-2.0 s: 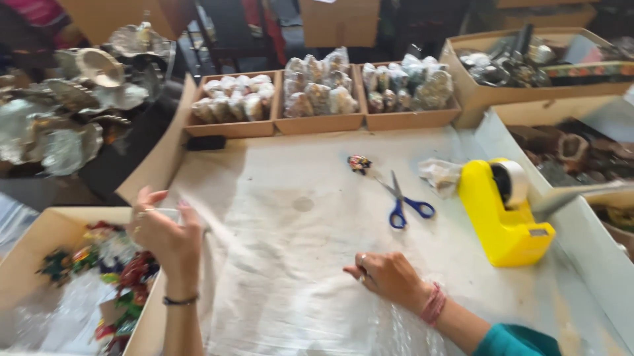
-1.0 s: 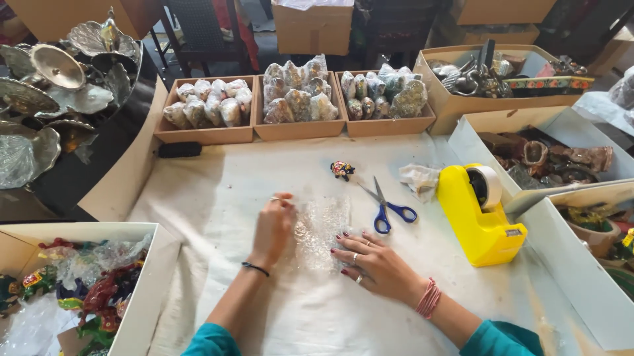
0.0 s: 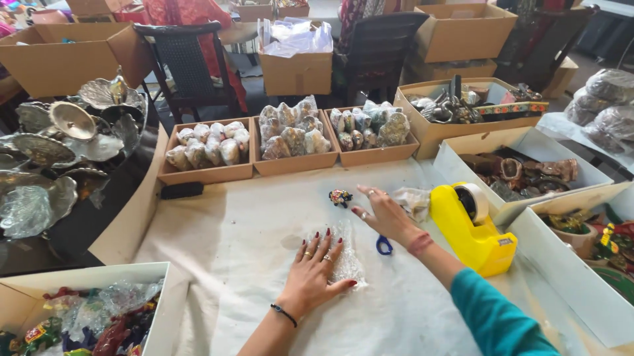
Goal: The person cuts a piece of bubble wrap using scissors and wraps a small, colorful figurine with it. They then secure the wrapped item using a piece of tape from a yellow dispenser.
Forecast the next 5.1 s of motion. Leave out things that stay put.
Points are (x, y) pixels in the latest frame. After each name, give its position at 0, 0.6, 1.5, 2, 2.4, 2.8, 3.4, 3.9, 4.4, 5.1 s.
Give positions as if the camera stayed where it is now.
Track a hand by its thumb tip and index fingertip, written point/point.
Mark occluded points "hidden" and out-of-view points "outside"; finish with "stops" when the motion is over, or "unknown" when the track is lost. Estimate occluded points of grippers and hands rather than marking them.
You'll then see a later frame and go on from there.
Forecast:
small colorful figurine: (340, 198) (331, 240) (332, 254) (334, 256) (334, 254) (338, 250) (335, 253) (336, 253) (333, 254) (330, 250)
piece of clear bubble wrap: (337, 257) (329, 256) (335, 261) (334, 260) (337, 248) (340, 242) (335, 242) (335, 244) (331, 244) (330, 240)
left hand: (353, 283)/(338, 239) (353, 280)/(298, 217) (332, 313)/(316, 245) (335, 297)/(331, 281) (332, 273)/(330, 263) (325, 236)/(322, 239) (331, 247)/(331, 246) stops
right hand: (355, 213)/(359, 193) (338, 249)/(330, 233) (343, 262)/(342, 248) (341, 261)/(338, 244) (346, 252)/(341, 244) (342, 254)/(343, 243) (344, 247)/(344, 243) (339, 242)/(334, 234) (340, 247)/(337, 241) (341, 256)/(337, 249)

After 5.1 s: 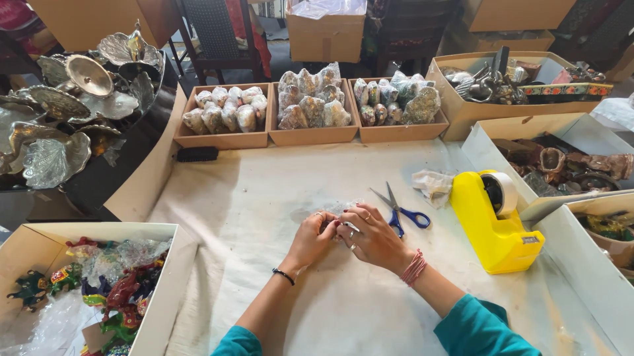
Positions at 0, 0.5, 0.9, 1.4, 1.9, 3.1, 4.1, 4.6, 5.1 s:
small colorful figurine: (335, 228) (340, 222) (343, 230) (349, 226) (349, 227) (351, 226) (357, 225) (351, 228) (352, 233)
piece of clear bubble wrap: (335, 219) (344, 215) (343, 219) (340, 217) (339, 217) (339, 215) (347, 213) (350, 221) (348, 224)
left hand: (336, 222)/(337, 223) (333, 219)/(335, 221) (341, 218)/(337, 221) (352, 236)/(350, 222) (352, 238)/(349, 222) (350, 236)/(348, 219) (354, 237)/(355, 227) (345, 242)/(350, 230) (343, 243)/(349, 229)
right hand: (344, 236)/(341, 228) (338, 262)/(335, 258) (349, 218)/(362, 197) (354, 212)/(365, 190) (342, 201)/(345, 182) (360, 215)/(360, 193) (363, 215)/(367, 196) (368, 215)/(371, 200) (362, 229)/(364, 207)

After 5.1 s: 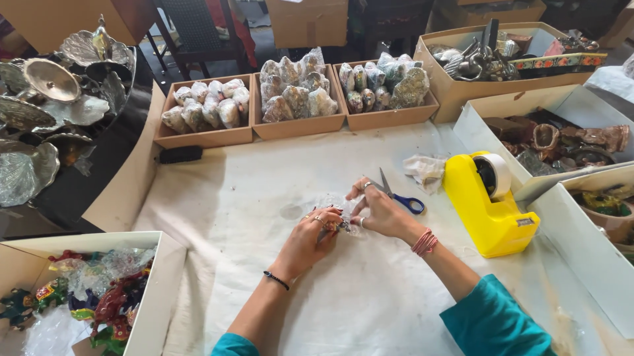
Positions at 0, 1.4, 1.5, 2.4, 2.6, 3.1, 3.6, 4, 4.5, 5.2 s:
small colorful figurine: (342, 223) (332, 222) (329, 215) (330, 220) (320, 213) (350, 200) (332, 215) (338, 210) (339, 215) (337, 217)
piece of clear bubble wrap: (338, 215) (334, 209) (333, 207) (343, 216) (329, 198) (348, 198) (335, 213) (335, 211) (339, 213) (340, 218)
left hand: (333, 234)/(338, 220) (335, 236)/(336, 206) (333, 223)/(329, 202) (330, 223)/(331, 214) (325, 216)/(322, 207) (315, 213)/(298, 191) (331, 222)/(333, 217) (324, 213)/(327, 205) (338, 242)/(336, 235) (332, 216)/(330, 213)
right hand: (353, 219)/(354, 197) (332, 237)/(335, 217) (343, 237)/(343, 207) (370, 195)/(376, 183) (333, 237)/(335, 214) (354, 210)/(354, 192) (345, 222)/(340, 205) (348, 216)/(346, 204) (344, 220)/(347, 206) (344, 228)/(340, 215)

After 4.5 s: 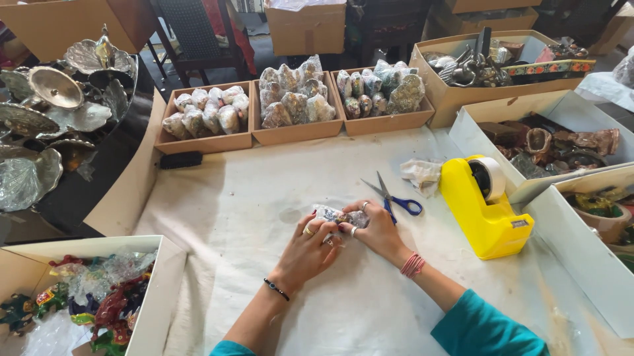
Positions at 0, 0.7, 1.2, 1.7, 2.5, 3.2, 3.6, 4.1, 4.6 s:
piece of clear bubble wrap: (339, 218) (340, 222) (337, 219) (337, 221) (327, 211) (348, 221) (347, 223) (344, 223) (341, 220)
left hand: (338, 246)/(337, 239) (333, 220)/(331, 217) (333, 220)/(330, 219) (315, 205)/(313, 192) (333, 221)/(339, 217) (354, 237)/(354, 232) (350, 234)/(353, 228) (343, 227)/(347, 219) (339, 225)/(342, 214)
right hand: (344, 224)/(347, 210) (344, 232)/(341, 219) (337, 225)/(338, 208) (341, 225)/(337, 215) (344, 228)/(348, 217) (342, 216)/(346, 197) (350, 212)/(342, 202) (351, 221)/(343, 211) (350, 230)/(342, 223)

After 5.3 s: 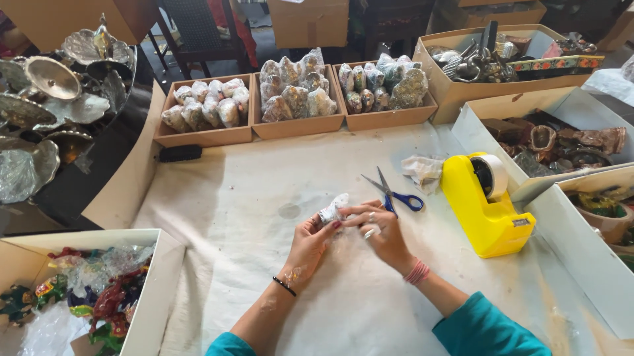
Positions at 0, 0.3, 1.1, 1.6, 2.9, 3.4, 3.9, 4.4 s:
small colorful figurine: (331, 215) (336, 218) (338, 216) (342, 213) (339, 228) (342, 228) (342, 232) (348, 231)
piece of clear bubble wrap: (334, 211) (340, 215) (340, 215) (343, 212) (331, 224) stops
left hand: (335, 222)/(339, 211) (345, 229)/(343, 209) (339, 225)/(341, 211) (341, 226)/(336, 205) (291, 197)/(303, 198) (304, 208)/(311, 206) (318, 214)/(320, 210) (285, 191)/(289, 185)
right hand: (360, 228)/(349, 223) (359, 205)/(362, 193) (357, 213)/(358, 209) (357, 213)/(356, 198) (342, 237)/(342, 208) (349, 231)/(346, 207) (348, 233)/(341, 210) (351, 229)/(344, 209)

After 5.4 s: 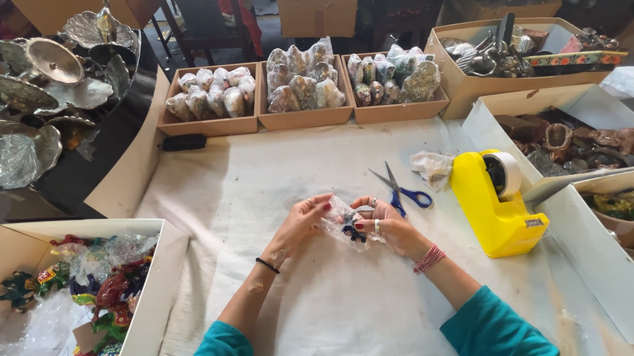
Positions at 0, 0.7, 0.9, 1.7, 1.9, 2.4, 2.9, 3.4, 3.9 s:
small colorful figurine: (354, 226) (347, 222) (349, 218) (345, 224) (345, 223) (341, 227) (338, 230) (340, 226) (344, 219)
piece of clear bubble wrap: (345, 222) (338, 220) (341, 218) (340, 219) (345, 222) (339, 228) (332, 231) (331, 227) (333, 218)
left hand: (328, 205)/(333, 198) (325, 223)/(327, 209) (316, 214)/(310, 195) (340, 239)/(338, 236) (345, 234)/(342, 230) (343, 225)/(337, 223) (335, 226)/(329, 222) (327, 228)/(313, 199) (297, 205)/(299, 198)
right hand: (359, 223)/(353, 205) (350, 227)/(354, 208) (348, 222)/(351, 206) (349, 220)/(345, 206) (346, 224)/(345, 213) (351, 222)/(340, 212) (343, 231)/(341, 220) (349, 226)/(346, 220) (354, 216)/(350, 210)

